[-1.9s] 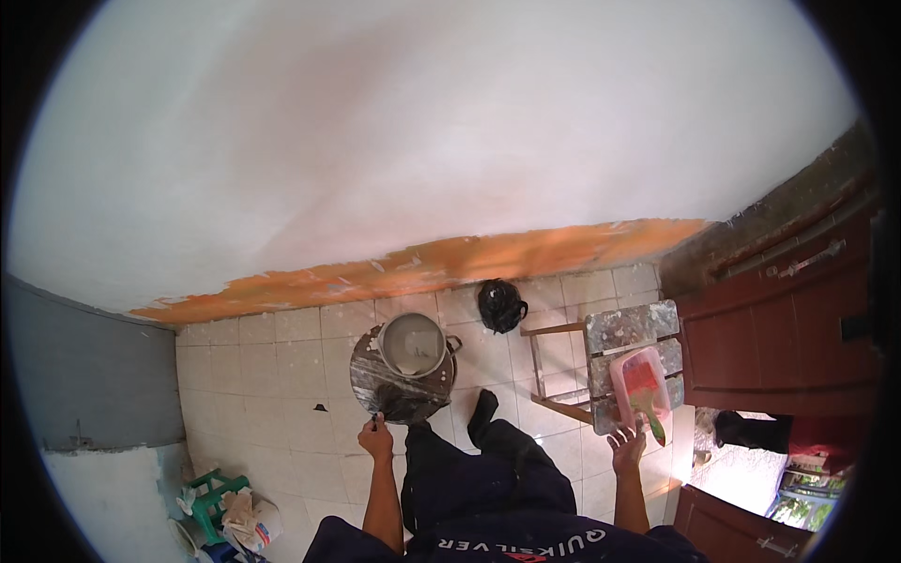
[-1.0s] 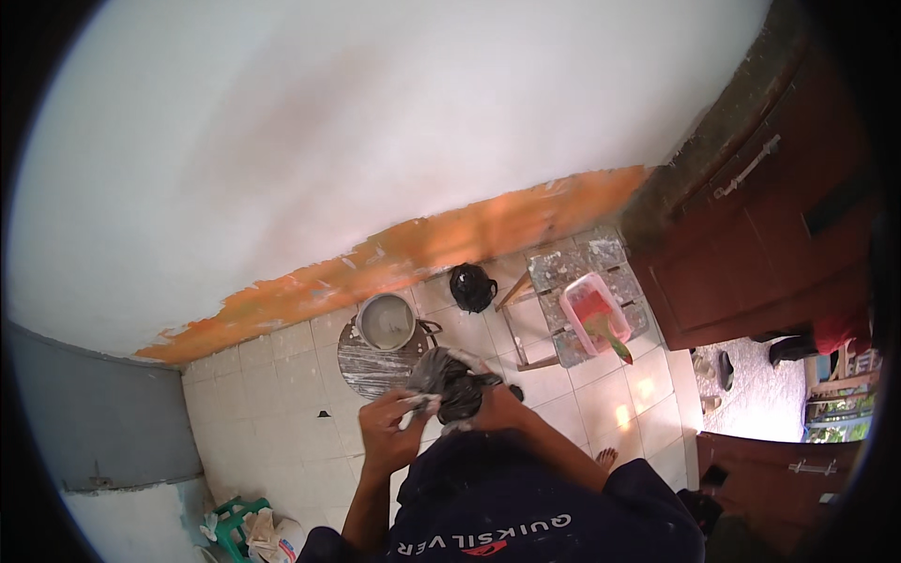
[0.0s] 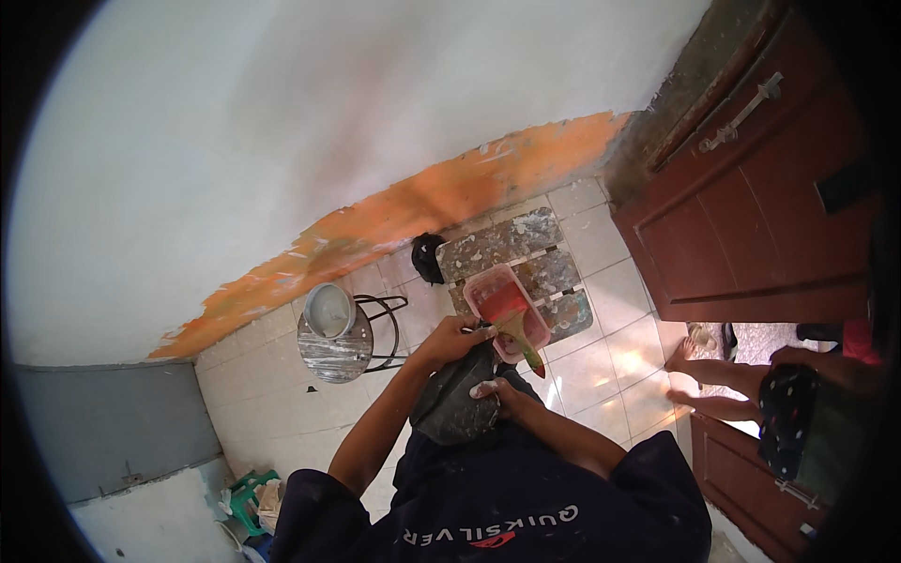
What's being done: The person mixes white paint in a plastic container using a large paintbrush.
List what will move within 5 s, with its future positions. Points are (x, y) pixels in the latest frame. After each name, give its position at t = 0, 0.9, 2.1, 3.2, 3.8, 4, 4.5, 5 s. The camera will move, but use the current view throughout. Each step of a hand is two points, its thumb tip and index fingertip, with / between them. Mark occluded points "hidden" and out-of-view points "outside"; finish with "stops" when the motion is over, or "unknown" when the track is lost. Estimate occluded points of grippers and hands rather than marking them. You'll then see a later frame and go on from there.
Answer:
black plastic bag of white powder: (456, 398) (460, 393) (444, 369) (529, 387) (532, 370) (533, 368) (528, 358) (522, 359)
large paintbrush with red bristles: (512, 322) (512, 322) (552, 265) stops
left hand: (492, 332)/(491, 334) (477, 345)/(484, 342) (429, 376)/(446, 387) (517, 318)/(531, 332) (513, 317)/(526, 326) (521, 324)/(534, 336) (526, 342)/(527, 338) (509, 322)/(526, 325)
right hand: (474, 392)/(459, 389) (471, 395)/(460, 355) (571, 309)/(577, 287) (549, 395)/(516, 369) (539, 381)/(532, 366) (539, 375)/(536, 361) (534, 366)/(533, 348) (532, 383)/(529, 369)

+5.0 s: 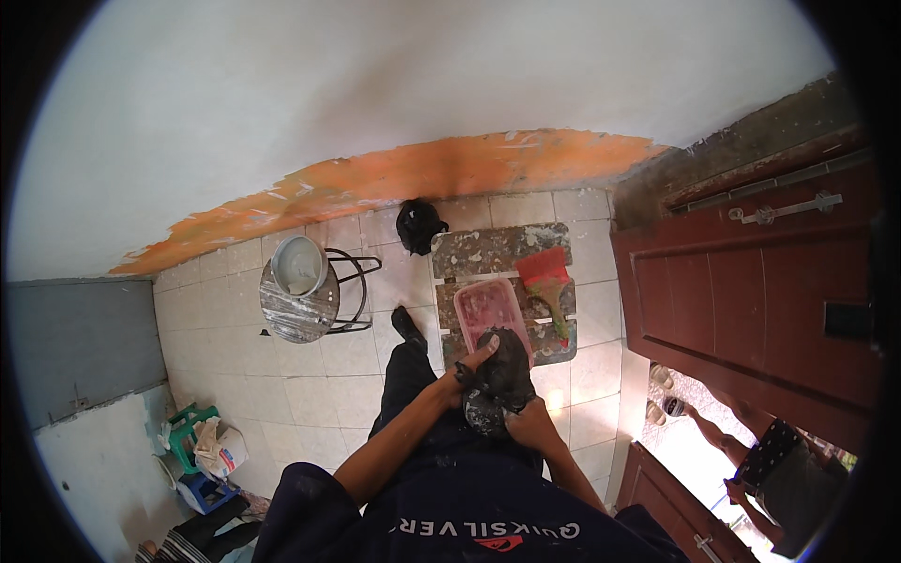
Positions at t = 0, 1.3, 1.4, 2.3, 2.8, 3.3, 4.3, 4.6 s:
left hand: (496, 343)/(510, 347) (495, 366)/(502, 370) (497, 366)/(503, 368) (495, 341)/(506, 350) (501, 361)/(506, 367) (483, 348)/(503, 349) (498, 359)/(505, 364) (500, 358)/(507, 365)
right hand: (502, 408)/(501, 392) (502, 417)/(505, 401) (503, 415)/(506, 401) (499, 421)/(503, 406) (504, 420)/(510, 401) (499, 418)/(504, 404) (530, 393)/(534, 384) (501, 359)/(517, 370)

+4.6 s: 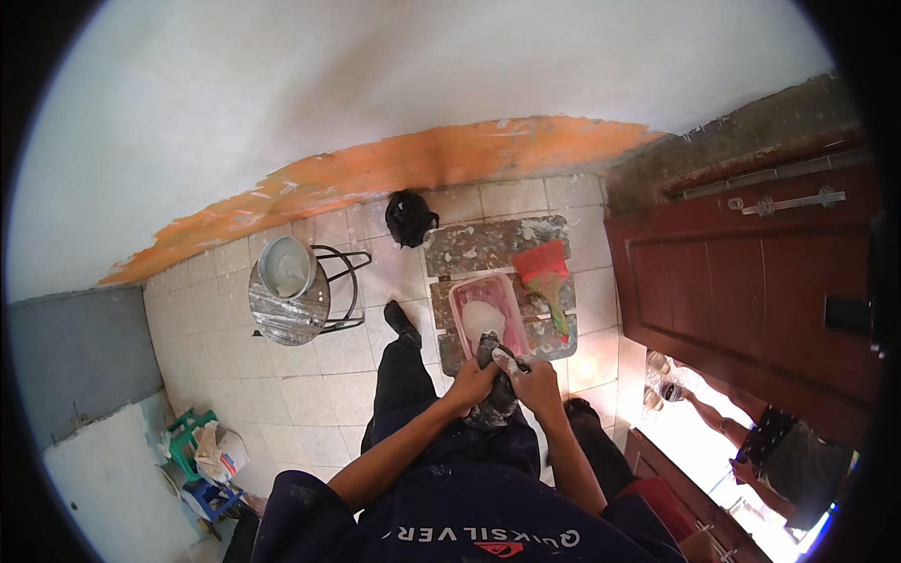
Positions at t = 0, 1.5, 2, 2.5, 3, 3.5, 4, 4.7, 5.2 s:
left hand: (499, 358)/(506, 364) (488, 358)/(493, 365) (488, 353)/(490, 346) (484, 357)/(486, 354) (488, 355)/(489, 345) (482, 359)/(483, 350) (488, 370)/(485, 358) (492, 374)/(484, 350) (492, 374)/(481, 342)
right hand: (501, 360)/(516, 369) (492, 352)/(509, 363) (496, 353)/(506, 352) (499, 351)/(504, 351) (493, 354)/(500, 351) (490, 357)/(495, 349) (484, 353)/(498, 358) (493, 349)/(499, 343) (500, 341)/(511, 336)

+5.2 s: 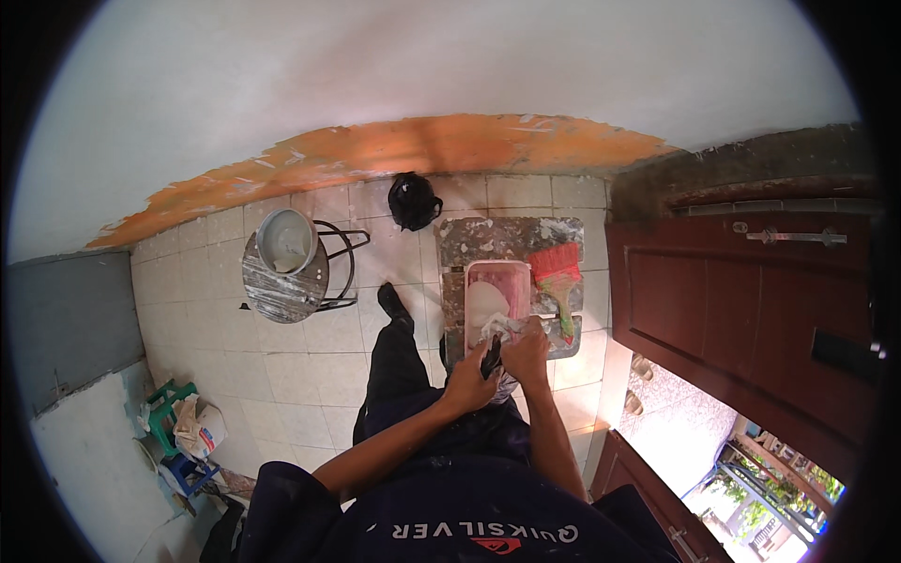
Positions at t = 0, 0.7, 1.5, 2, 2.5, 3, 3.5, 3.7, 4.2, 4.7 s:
black plastic bag of white powder: (497, 363) (496, 371) (459, 374) (415, 374) (287, 342) (279, 302) (295, 295) stops
left hand: (499, 369)/(489, 336) (499, 378)/(485, 348) (477, 401)/(481, 394) (435, 400)/(441, 394) (295, 346)/(274, 324) (278, 314)/(277, 302) (288, 304)/(285, 291) (283, 302)/(281, 286) (296, 296)/(278, 278) (290, 302)/(281, 280)
right hand: (507, 337)/(518, 332) (523, 332)/(516, 311) (522, 338)/(517, 311) (506, 334)/(513, 307) (506, 328)/(530, 301) (505, 330)/(535, 304) (499, 338)/(546, 315) stops

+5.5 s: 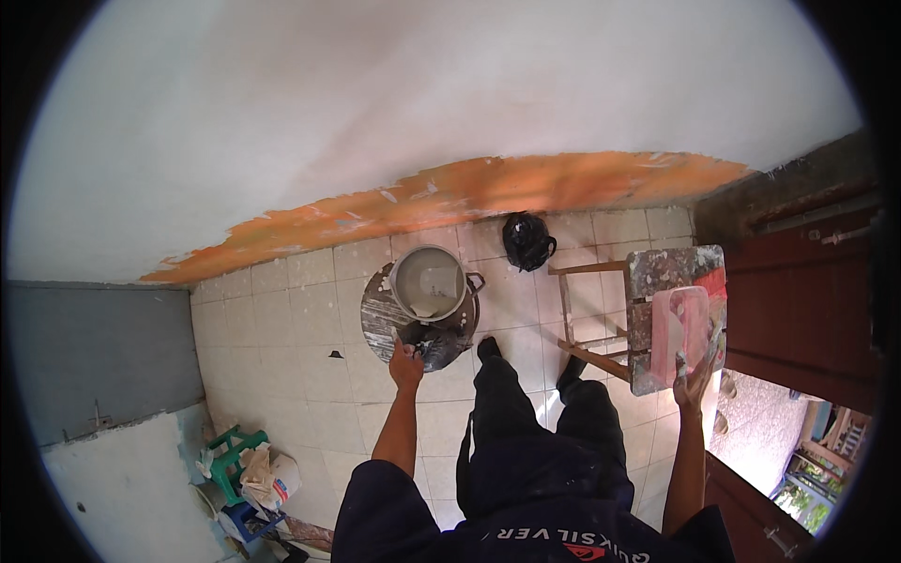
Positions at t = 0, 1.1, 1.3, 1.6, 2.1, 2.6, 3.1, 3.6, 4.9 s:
left hand: (418, 355)/(400, 337) (409, 350)/(400, 333) (415, 352)/(397, 333) (419, 352)/(403, 336) (615, 383)/(605, 362) (670, 387)/(672, 329) (668, 382)/(663, 317) (670, 384)/(664, 320) (675, 390)/(669, 336)
right hand: (679, 356)/(713, 334) (680, 357)/(708, 337) (679, 359)/(706, 337) (677, 364)/(710, 338) (691, 364)/(707, 332) (715, 329)/(682, 343) (729, 306)/(711, 307) (719, 359)/(706, 326) (709, 380)/(699, 351)

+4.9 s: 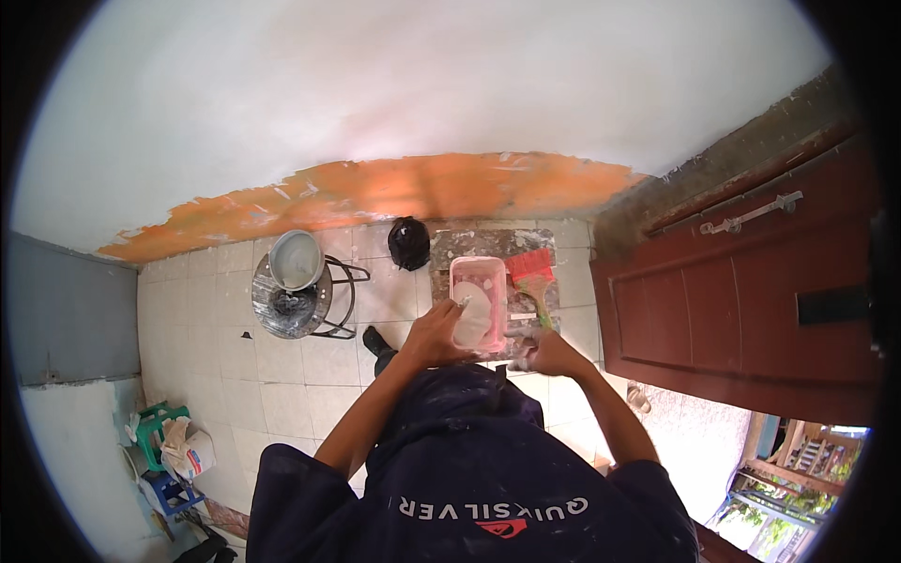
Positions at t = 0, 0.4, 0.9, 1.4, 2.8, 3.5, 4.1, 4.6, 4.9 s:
large paintbrush with red bristles: (534, 281) (534, 281) (534, 281) (534, 281) (534, 281) (555, 314) (543, 303) (426, 264) (362, 227)
pink rectangular plastic container: (477, 304) (481, 304) (480, 304) (476, 304) (476, 304) (479, 305) (427, 287) (346, 282) (301, 269)
left hand: (474, 357)/(463, 302) (474, 356)/(458, 297) (469, 356)/(460, 299) (432, 313)/(456, 295) (429, 318)/(401, 303) (459, 340)/(452, 325) (404, 333)/(414, 315) (327, 325)/(338, 301) (285, 318)/(302, 285)
right hand: (526, 357)/(519, 329) (546, 315)/(500, 323) (577, 322)/(542, 320) (502, 344)/(521, 321) (544, 324)/(549, 320) (539, 336)/(537, 336) (526, 333)/(523, 339) (438, 309)/(446, 307) (390, 271)/(399, 247)

